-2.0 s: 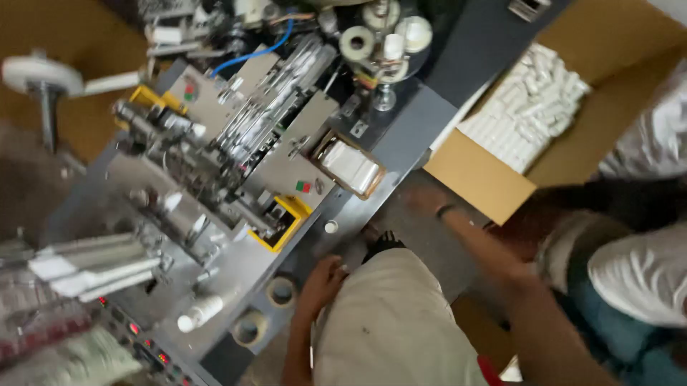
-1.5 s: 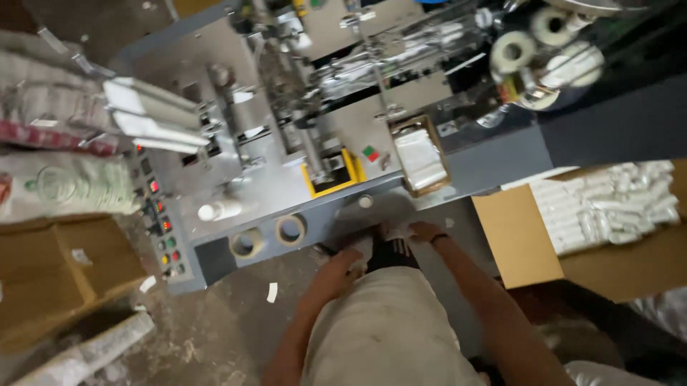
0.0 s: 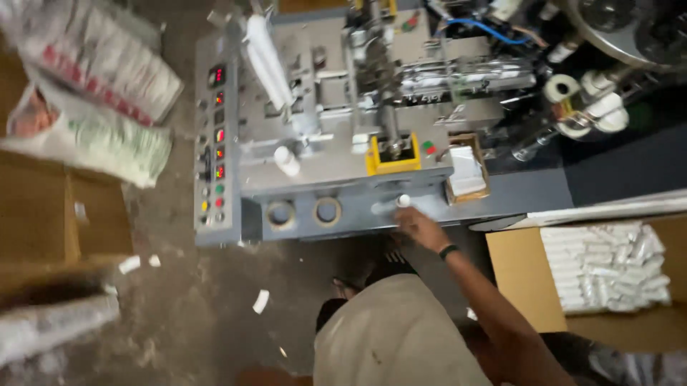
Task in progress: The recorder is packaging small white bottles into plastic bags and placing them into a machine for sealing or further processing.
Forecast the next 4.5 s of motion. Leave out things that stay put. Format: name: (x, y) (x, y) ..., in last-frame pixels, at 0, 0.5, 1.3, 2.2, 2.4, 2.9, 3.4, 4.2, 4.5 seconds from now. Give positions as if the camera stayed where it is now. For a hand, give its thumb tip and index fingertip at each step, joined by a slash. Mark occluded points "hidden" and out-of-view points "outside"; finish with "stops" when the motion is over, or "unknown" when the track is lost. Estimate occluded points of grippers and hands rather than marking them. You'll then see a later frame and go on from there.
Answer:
right hand: (404, 225)/(401, 217) (443, 157)/(442, 159) (475, 120)/(468, 122) (469, 83)/(471, 72) (468, 79)/(466, 70) (480, 70)/(479, 66) (476, 69)/(479, 70) (466, 74)/(464, 80) (461, 79)/(466, 77)

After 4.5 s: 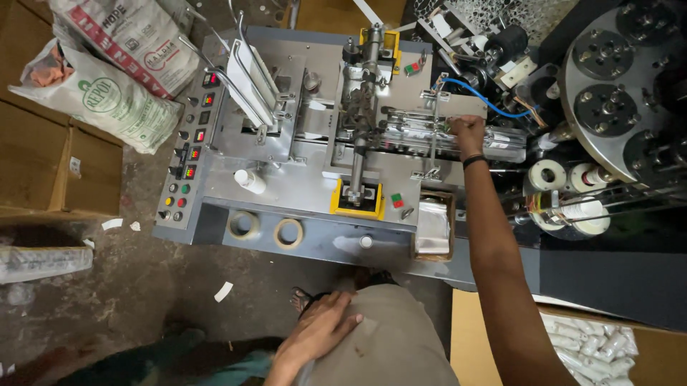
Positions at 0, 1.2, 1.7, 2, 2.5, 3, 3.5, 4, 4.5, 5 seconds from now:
left hand: (359, 317)/(353, 297) (359, 315)/(352, 293) (357, 313)/(351, 292) (357, 311)/(350, 290) (355, 311)/(349, 290) (354, 308)/(347, 288) (349, 305)/(343, 285) (351, 300)/(346, 283) (350, 296)/(344, 277) (314, 287)/(312, 274)
right hand: (453, 120)/(459, 119) (446, 123)/(462, 118) (447, 129)/(451, 121) (443, 129)/(449, 121) (440, 123)/(446, 117) (437, 120)/(441, 117) (436, 117)/(439, 114) (411, 112)/(417, 114) (386, 105)/(389, 109) (376, 103)/(387, 106)

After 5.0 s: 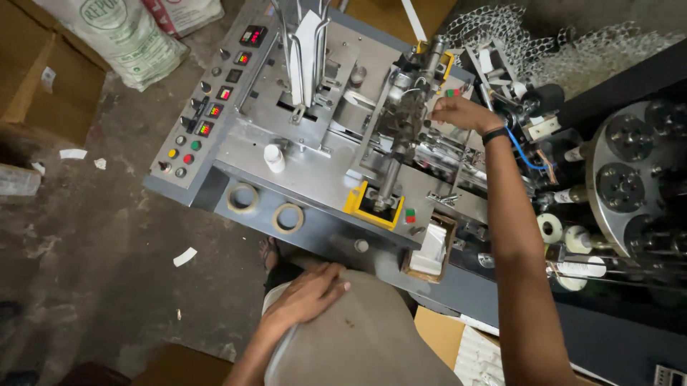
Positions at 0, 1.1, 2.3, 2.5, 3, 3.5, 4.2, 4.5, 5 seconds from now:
left hand: (347, 286)/(341, 271) (300, 268)/(301, 251) (327, 285)/(327, 273) (303, 280)/(306, 265) (319, 279)/(321, 262) (355, 289)/(353, 274) (396, 306)/(389, 288) (398, 305)/(393, 287) (407, 303)/(403, 286)
right hand: (431, 118)/(438, 123) (412, 105)/(410, 103) (458, 131)/(450, 125) (497, 156)/(487, 145) (508, 175)/(506, 183) (484, 179)/(485, 181) (512, 180)/(517, 178) (508, 172)/(512, 171) (519, 177)/(515, 185)

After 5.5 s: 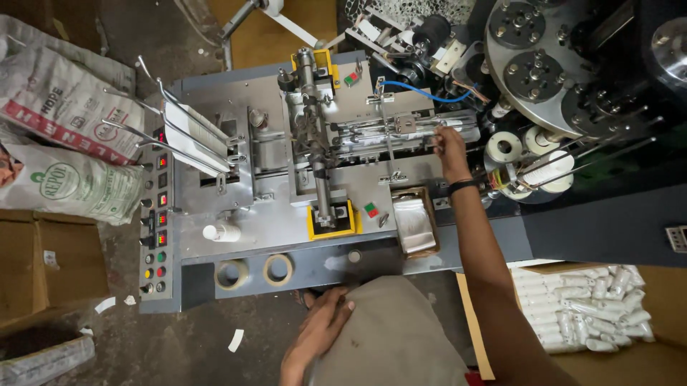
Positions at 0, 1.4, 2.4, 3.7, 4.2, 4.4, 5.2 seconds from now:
thin green rubber band: hidden (468, 106) (495, 94) hidden hidden hidden hidden
left hand: (350, 304)/(347, 289) (347, 301)/(340, 286) (342, 301)/(338, 286) (348, 303)/(344, 287) (301, 321)/(303, 305) (295, 328)/(296, 310) (332, 301)/(326, 281)
right hand: (442, 128)/(439, 131) (501, 93)/(505, 96) (531, 76)/(537, 79) (438, 127)/(446, 124) (437, 133)/(442, 140) (428, 135)/(431, 140) (450, 116)/(452, 118)

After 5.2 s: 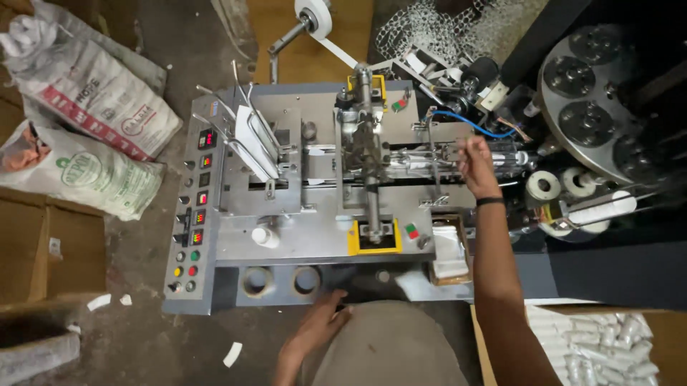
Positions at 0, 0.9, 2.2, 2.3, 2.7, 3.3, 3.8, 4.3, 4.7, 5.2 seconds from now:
thin green rubber band: hidden (377, 269) (413, 222) (433, 217) (541, 187) (532, 186) (528, 190) (533, 182) (526, 182) (531, 192)
left hand: (350, 312)/(343, 292) (369, 280)/(372, 276) (374, 220)/(372, 223) (372, 220)/(368, 222) (377, 229)/(372, 234) (366, 239)/(367, 247) (357, 242)/(359, 251) stops
right hand: (469, 140)/(470, 143) (386, 266)/(385, 263) (442, 221)/(441, 220) (448, 216)/(448, 216) (584, 183)/(588, 184) (580, 175)/(582, 180) (580, 181)/(576, 186) (577, 167)/(583, 175) (579, 172)/(574, 179) (579, 186)/(573, 191)

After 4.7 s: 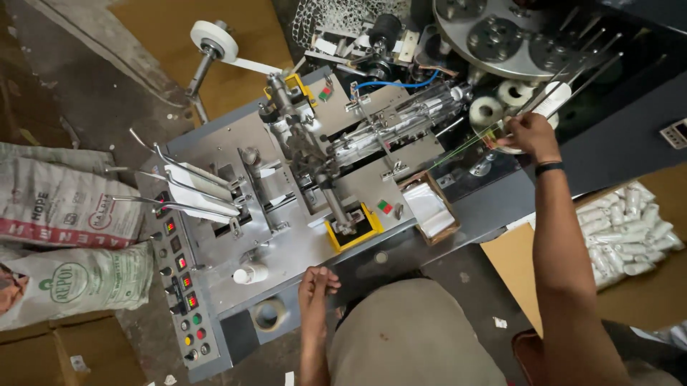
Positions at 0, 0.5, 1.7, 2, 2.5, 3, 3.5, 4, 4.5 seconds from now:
stack of white paper cups: (545, 105) (545, 105) (390, 222) (351, 251) (364, 297) (369, 272) (346, 273) (280, 290) (244, 290)
thin green rubber band: (462, 150) (471, 157) (443, 175) stops
left hand: (323, 271)/(330, 278) (319, 269)/(327, 276) (338, 251)/(339, 255) (297, 260)/(300, 243) (304, 305)/(318, 307) (296, 312)/(302, 316) (321, 313)/(321, 311) (264, 299)/(286, 294) (240, 334)/(246, 331)
right hand: (510, 121)/(509, 128) (515, 133)/(513, 139) (428, 210)/(412, 168) (370, 266)/(369, 232) (341, 305)/(343, 287) (360, 271)/(362, 258) (353, 277)/(349, 263) (272, 305)/(269, 280) (238, 305)/(233, 285)

